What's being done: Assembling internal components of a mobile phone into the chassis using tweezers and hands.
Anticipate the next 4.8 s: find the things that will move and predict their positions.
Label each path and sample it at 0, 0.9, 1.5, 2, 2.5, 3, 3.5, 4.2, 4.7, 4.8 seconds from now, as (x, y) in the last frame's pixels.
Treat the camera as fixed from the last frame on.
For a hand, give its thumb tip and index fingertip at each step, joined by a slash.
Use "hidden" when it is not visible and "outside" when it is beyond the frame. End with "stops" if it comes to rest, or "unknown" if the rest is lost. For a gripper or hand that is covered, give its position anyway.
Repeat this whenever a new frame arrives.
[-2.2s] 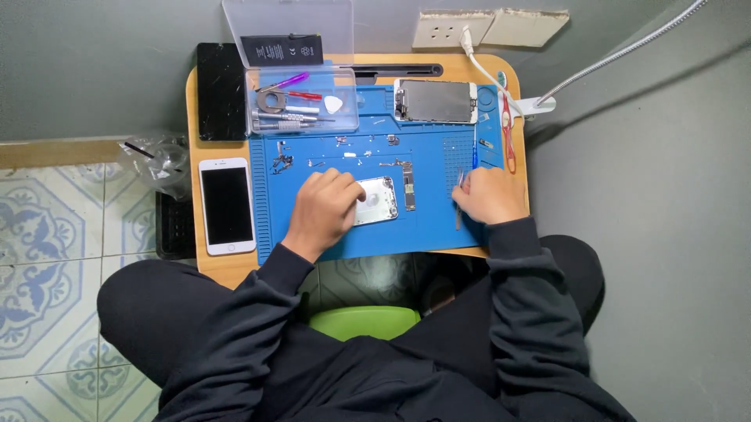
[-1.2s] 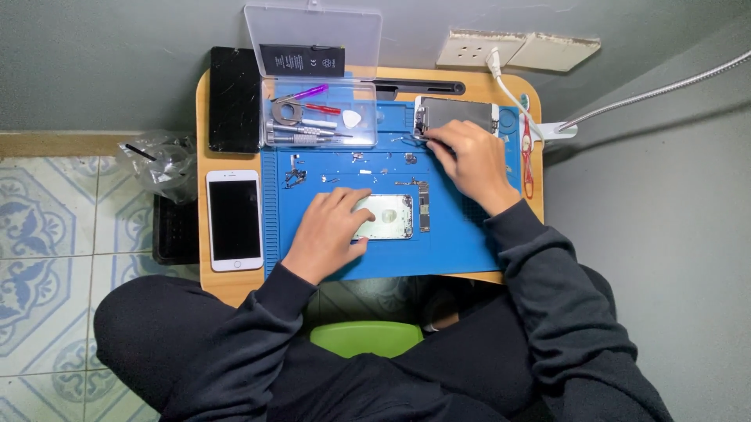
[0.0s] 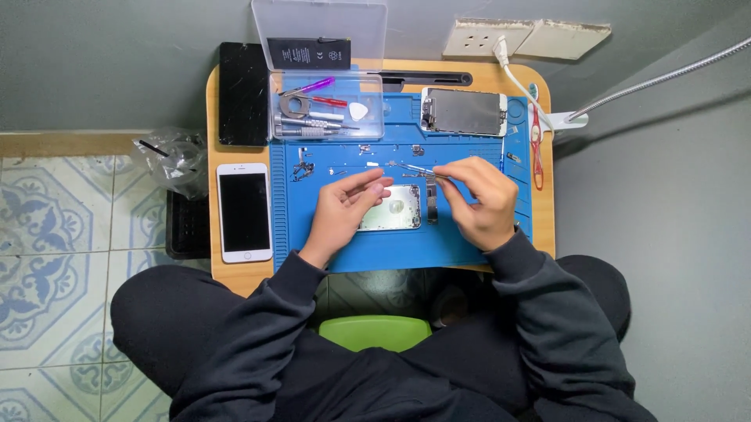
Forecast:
curved metal tweezers: (432, 173) (424, 186) (422, 190) (427, 190) (441, 192) (428, 194) (426, 193) (400, 220) stops
left hand: (381, 189)/(382, 171) (381, 188)/(385, 166) (384, 195)/(391, 168) (389, 196)/(400, 179) (388, 194)/(395, 188) (387, 194)/(395, 189) (386, 195)/(394, 191) (352, 234)/(356, 198) (348, 233)/(360, 199) (349, 233)/(362, 196)
right hand: (440, 172)/(432, 171) (428, 184)/(422, 181) (426, 190)/(419, 188) (427, 188)/(421, 187) (430, 188)/(424, 184) (429, 194)/(421, 192) (430, 192)/(424, 196) (404, 220)/(400, 220) (403, 226)/(399, 224) (404, 226)/(400, 224)

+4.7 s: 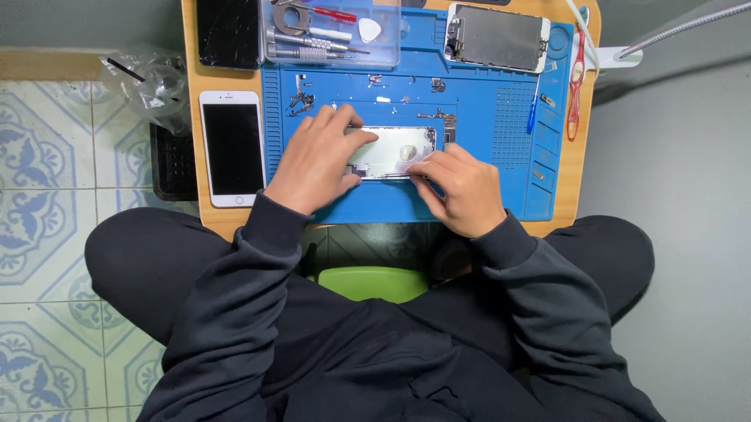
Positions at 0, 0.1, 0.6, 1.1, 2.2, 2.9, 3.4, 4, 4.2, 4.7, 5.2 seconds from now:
curved metal tweezers: (411, 173) (410, 174) (430, 158) (449, 151) (419, 177) (413, 178) (414, 179) (422, 183) (446, 180) (499, 179) (499, 58)
left hand: (353, 181)/(368, 142) (354, 182)/(370, 139) (354, 181)/(372, 131) (358, 173)/(375, 137) (372, 155)/(375, 151) stops
right hand: (416, 176)/(411, 173) (416, 176)/(412, 173) (431, 159)/(428, 157) (448, 149)/(442, 141) (414, 174)/(412, 172) (408, 177)/(406, 176) (407, 176)/(405, 176) (412, 175)/(409, 171) (440, 180)/(448, 169) (492, 166)/(504, 160) (475, 49)/(467, 63)

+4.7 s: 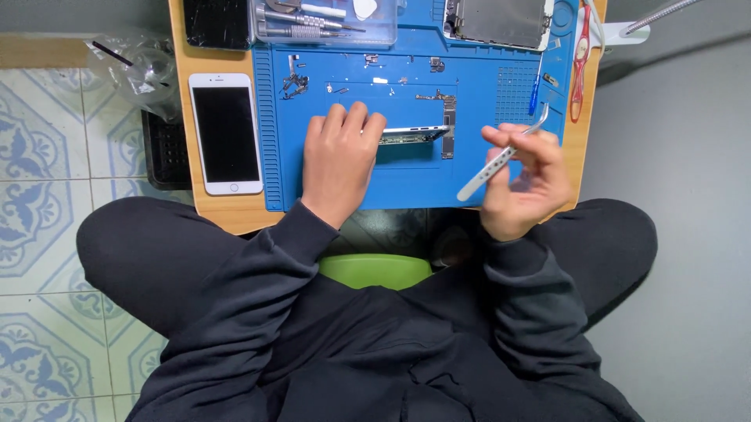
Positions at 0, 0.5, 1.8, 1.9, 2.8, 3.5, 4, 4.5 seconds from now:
curved metal tweezers: (499, 161) (499, 33) (457, 31) (472, 32) (464, 127) (471, 120) (452, 167) (455, 165)
left hand: (364, 137)/(373, 132) (364, 140)/(377, 126) (367, 140)/(380, 123) (370, 143)/(382, 118) (399, 131)/(404, 128) (394, 132)/(401, 134) stops
right hand: (491, 148)/(504, 142) (473, 23)/(466, 39) (435, 26)/(438, 33) (445, 27)/(445, 34) (434, 124)/(433, 127) (444, 120)/(438, 125) (419, 150)/(416, 153) (420, 145)/(418, 147)

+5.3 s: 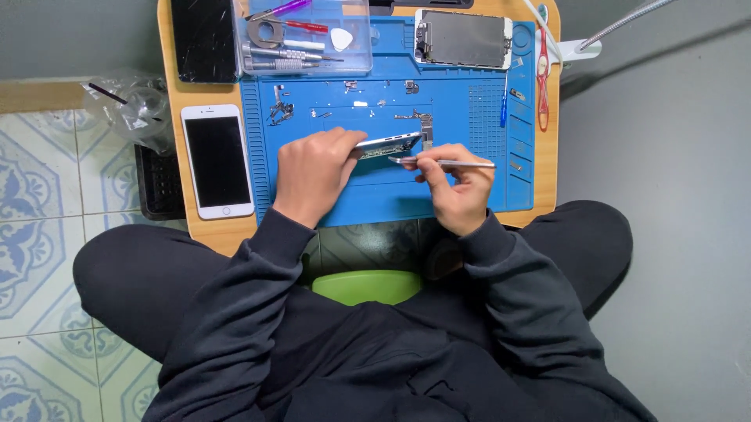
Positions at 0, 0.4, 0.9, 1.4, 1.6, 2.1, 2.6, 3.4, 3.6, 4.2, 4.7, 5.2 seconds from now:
curved metal tweezers: (446, 163) (408, 165) (400, 161) (401, 162) (402, 162) (403, 162) (409, 162) (506, 135) (494, 136) (490, 151) stops
small blue screwdriver: (505, 107) (505, 107) (505, 107) (505, 107) (505, 107) (505, 107) (505, 107) (505, 107) (505, 107) (505, 107) (514, 100) (456, 137)
left hand: (354, 155)/(362, 141) (347, 163)/(356, 142) (347, 161)/(355, 137) (348, 159)/(353, 135) (348, 159)/(353, 134) (348, 160)/(355, 133) (348, 161)/(356, 134) (347, 162)/(358, 131) stops
right hand: (418, 156)/(414, 158) (388, 158)/(384, 164) (381, 155)/(378, 161) (382, 155)/(377, 159) (382, 156)/(378, 159) (383, 155)/(379, 159) (388, 154)/(383, 159) (509, 135)/(518, 124) (496, 141)/(499, 135) (518, 92)/(520, 101) (515, 105)/(521, 108) (442, 133)/(450, 129)

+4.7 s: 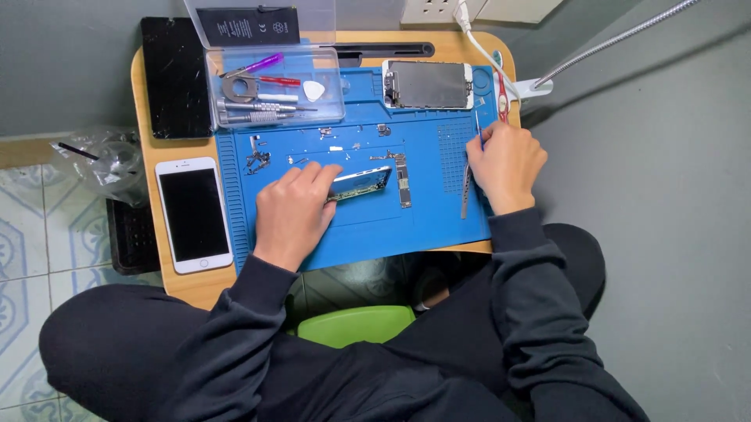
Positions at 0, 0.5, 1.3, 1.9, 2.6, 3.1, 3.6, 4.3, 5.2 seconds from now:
small blue screwdriver: (480, 136) (429, 178) (371, 191) (371, 193) (368, 179) (357, 178) (358, 178) (354, 182) (349, 184)
left hand: (329, 203)/(336, 174) (329, 202)/(336, 171) (328, 197)/(346, 155) (329, 198)/(332, 187) (337, 194)/(326, 196) stops
right hand: (482, 140)/(487, 143) (415, 174)/(423, 171) (367, 195)/(370, 180) (369, 201)/(372, 183) (365, 190)/(379, 164) (353, 187)/(368, 164) (353, 187)/(366, 165) (350, 189)/(362, 170) (346, 189)/(353, 173)

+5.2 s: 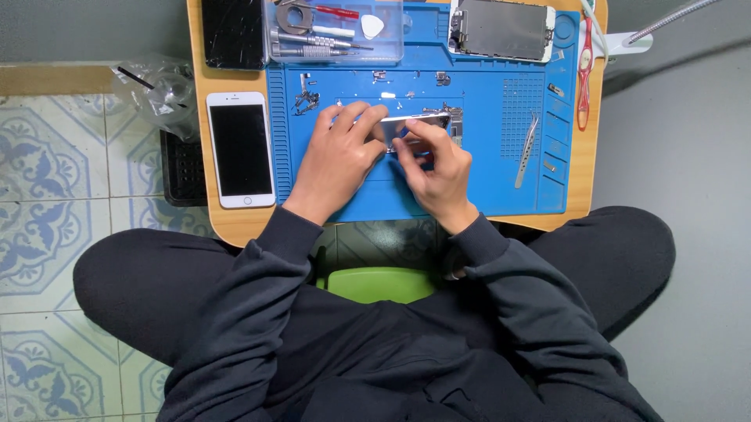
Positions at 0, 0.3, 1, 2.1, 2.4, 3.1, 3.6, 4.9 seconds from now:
small blue screwdriver: (401, 136) (393, 149) (410, 131) stops
right hand: (397, 141)/(408, 124) (392, 136)/(396, 130) (412, 127)/(413, 111) (415, 136)/(424, 116) (415, 135)/(424, 115) (416, 136)/(426, 117) (416, 135)/(426, 117) (409, 132)/(423, 128)

